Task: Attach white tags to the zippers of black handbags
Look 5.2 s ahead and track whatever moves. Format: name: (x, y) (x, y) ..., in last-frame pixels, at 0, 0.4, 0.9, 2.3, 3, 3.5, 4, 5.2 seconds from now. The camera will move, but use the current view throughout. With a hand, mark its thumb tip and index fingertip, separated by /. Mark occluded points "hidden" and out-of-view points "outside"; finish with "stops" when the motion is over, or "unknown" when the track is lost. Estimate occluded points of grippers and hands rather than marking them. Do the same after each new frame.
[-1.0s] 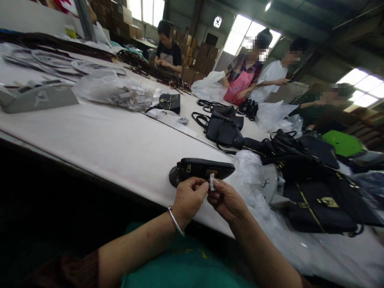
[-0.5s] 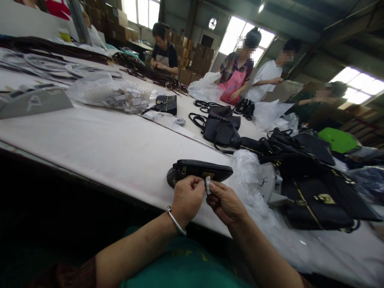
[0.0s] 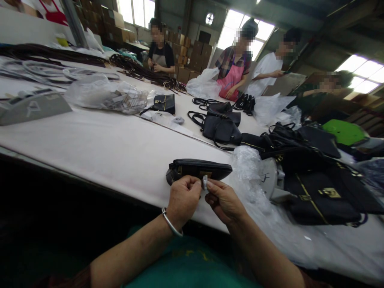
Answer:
small black handbag with gold clasp: (199, 171) (198, 171) (201, 172) (200, 164) (200, 168) (201, 171) (210, 166) (213, 170)
white tag on the gold clasp: (205, 183) (204, 183) (207, 183) (204, 170) (204, 171) (211, 174) (218, 165) (218, 165)
left hand: (201, 181)/(201, 185) (202, 181)/(202, 185) (205, 192)/(209, 187) (206, 173)/(204, 178) (182, 178)/(183, 182) (186, 166)/(188, 156) (200, 176)/(202, 163) (203, 168)/(202, 162)
right hand: (206, 183)/(203, 180) (204, 183)/(202, 180) (205, 182)/(203, 180) (208, 175)/(204, 178) (205, 191)/(206, 197) (207, 189)/(203, 184) (207, 176)/(205, 184) (252, 189)/(256, 189)

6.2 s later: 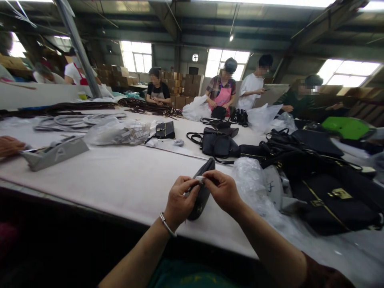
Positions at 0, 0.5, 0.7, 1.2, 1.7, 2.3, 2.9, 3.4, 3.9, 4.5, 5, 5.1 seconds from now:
left hand: (198, 187)/(201, 182) (195, 186)/(197, 182) (195, 187)/(198, 182) (197, 187)/(202, 184) (198, 187)/(201, 182) (198, 187)/(199, 177) (199, 187)/(202, 185) (193, 191)/(200, 183) (191, 191)/(199, 185) (195, 187)/(198, 185) stops
right hand: (204, 179)/(202, 179) (202, 184)/(203, 185) (203, 186)/(204, 187) (207, 179)/(206, 178) (206, 183)/(204, 183) (203, 184)/(202, 185) (205, 185)/(203, 186) (201, 183)/(200, 186) (201, 184)/(200, 187) (200, 185)/(199, 185) (205, 186)/(198, 175) (204, 186)/(198, 176)

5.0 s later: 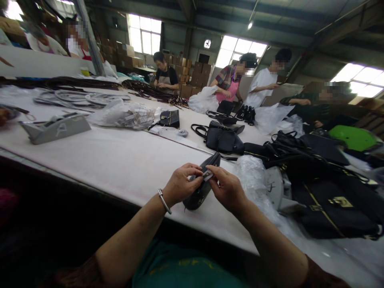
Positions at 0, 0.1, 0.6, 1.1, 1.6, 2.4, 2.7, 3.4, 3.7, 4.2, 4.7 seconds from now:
small black handbag with gold clasp: (202, 184) (202, 184) (203, 183) (203, 182) (204, 179) (206, 177) (205, 182) (204, 183) (205, 181) (206, 174) (208, 173)
left hand: (202, 178)/(206, 177) (203, 178)/(206, 177) (202, 185)/(207, 178) (201, 179)/(207, 177) (200, 180)/(205, 177) (204, 182)/(208, 179) (202, 178)/(204, 179) (202, 178)/(206, 176) (202, 179)/(206, 178) (201, 188)/(204, 187) (204, 179)/(206, 189)
right hand: (211, 178)/(205, 167) (210, 179)/(205, 168) (206, 179)/(205, 174) (207, 179)/(205, 178) (205, 177)/(205, 178) (204, 173)/(207, 177) (206, 174)/(206, 178) (207, 175)/(205, 178) (207, 178)/(205, 179) (206, 189)/(201, 186) (205, 189)/(200, 182)

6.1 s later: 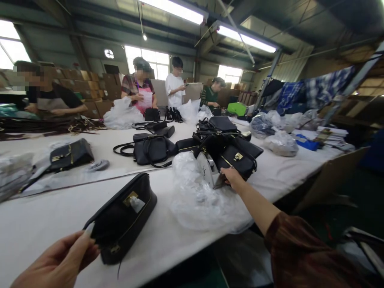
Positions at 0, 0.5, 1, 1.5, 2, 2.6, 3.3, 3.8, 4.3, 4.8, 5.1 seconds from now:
small black handbag with gold clasp: hidden hidden (119, 219) (112, 223) (105, 232) (103, 237) (106, 231) (109, 228) (115, 222) (111, 222) (107, 228)
white zipper tag: hidden hidden (87, 233) (86, 240) (85, 242) (84, 243) (86, 246) (91, 246) (93, 248) (98, 247) (94, 249)
right hand: (222, 169)/(220, 172) (224, 176)/(224, 178) (219, 186)/(220, 189) (95, 242)/(102, 247) (83, 240)/(103, 236) (81, 239)/(100, 234) (89, 239)/(103, 239) (96, 242)/(109, 241) (101, 247)/(106, 252) (105, 243)/(120, 246) (106, 237)/(114, 243)

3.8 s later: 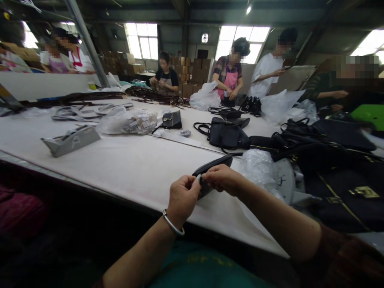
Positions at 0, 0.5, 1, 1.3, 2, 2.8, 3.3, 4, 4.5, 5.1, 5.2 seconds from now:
white zipper tag: (199, 178) (200, 180) (202, 182) (202, 181) (202, 181) (206, 184) (203, 182) (200, 180) stops
left hand: (201, 179)/(200, 184) (204, 182)/(201, 186) (206, 182)/(205, 188) (205, 182)/(205, 188) (202, 191)/(203, 195) (196, 185)/(200, 181) (205, 181)/(204, 183) (203, 185)/(204, 192) (205, 178)/(203, 188) stops
right hand: (202, 178)/(209, 182) (202, 182)/(203, 187) (204, 182)/(210, 190) (210, 179)/(210, 185) (200, 180)/(210, 184) (203, 180)/(214, 183) (202, 182)/(209, 186) (200, 181)/(203, 186) (203, 170)/(206, 179) (204, 174)/(205, 181) (203, 176)/(205, 182)

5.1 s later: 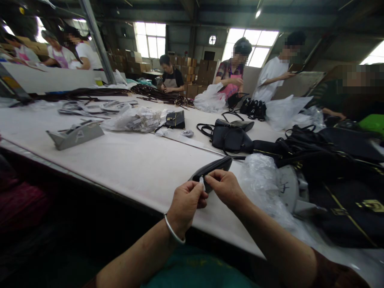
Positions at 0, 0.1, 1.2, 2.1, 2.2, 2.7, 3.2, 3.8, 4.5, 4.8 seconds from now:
small black handbag with gold clasp: (210, 174) (209, 173) (205, 176) (204, 179) stops
white zipper tag: (202, 182) (201, 182) (201, 184) (199, 174) stops
left hand: (206, 183)/(204, 191) (205, 183)/(203, 191) (204, 184)/(203, 192) (193, 183)/(194, 178) (194, 183)/(195, 178) (195, 182)/(196, 178) (196, 181)/(196, 176) (198, 176)/(198, 177) (194, 176)/(196, 182) (193, 176)/(194, 181)
right hand: (205, 176)/(207, 184) (204, 178)/(206, 184) (211, 179)/(208, 177) (200, 173)/(197, 175) (200, 171)/(198, 175) (199, 169)/(200, 174) (201, 171)/(200, 175) stops

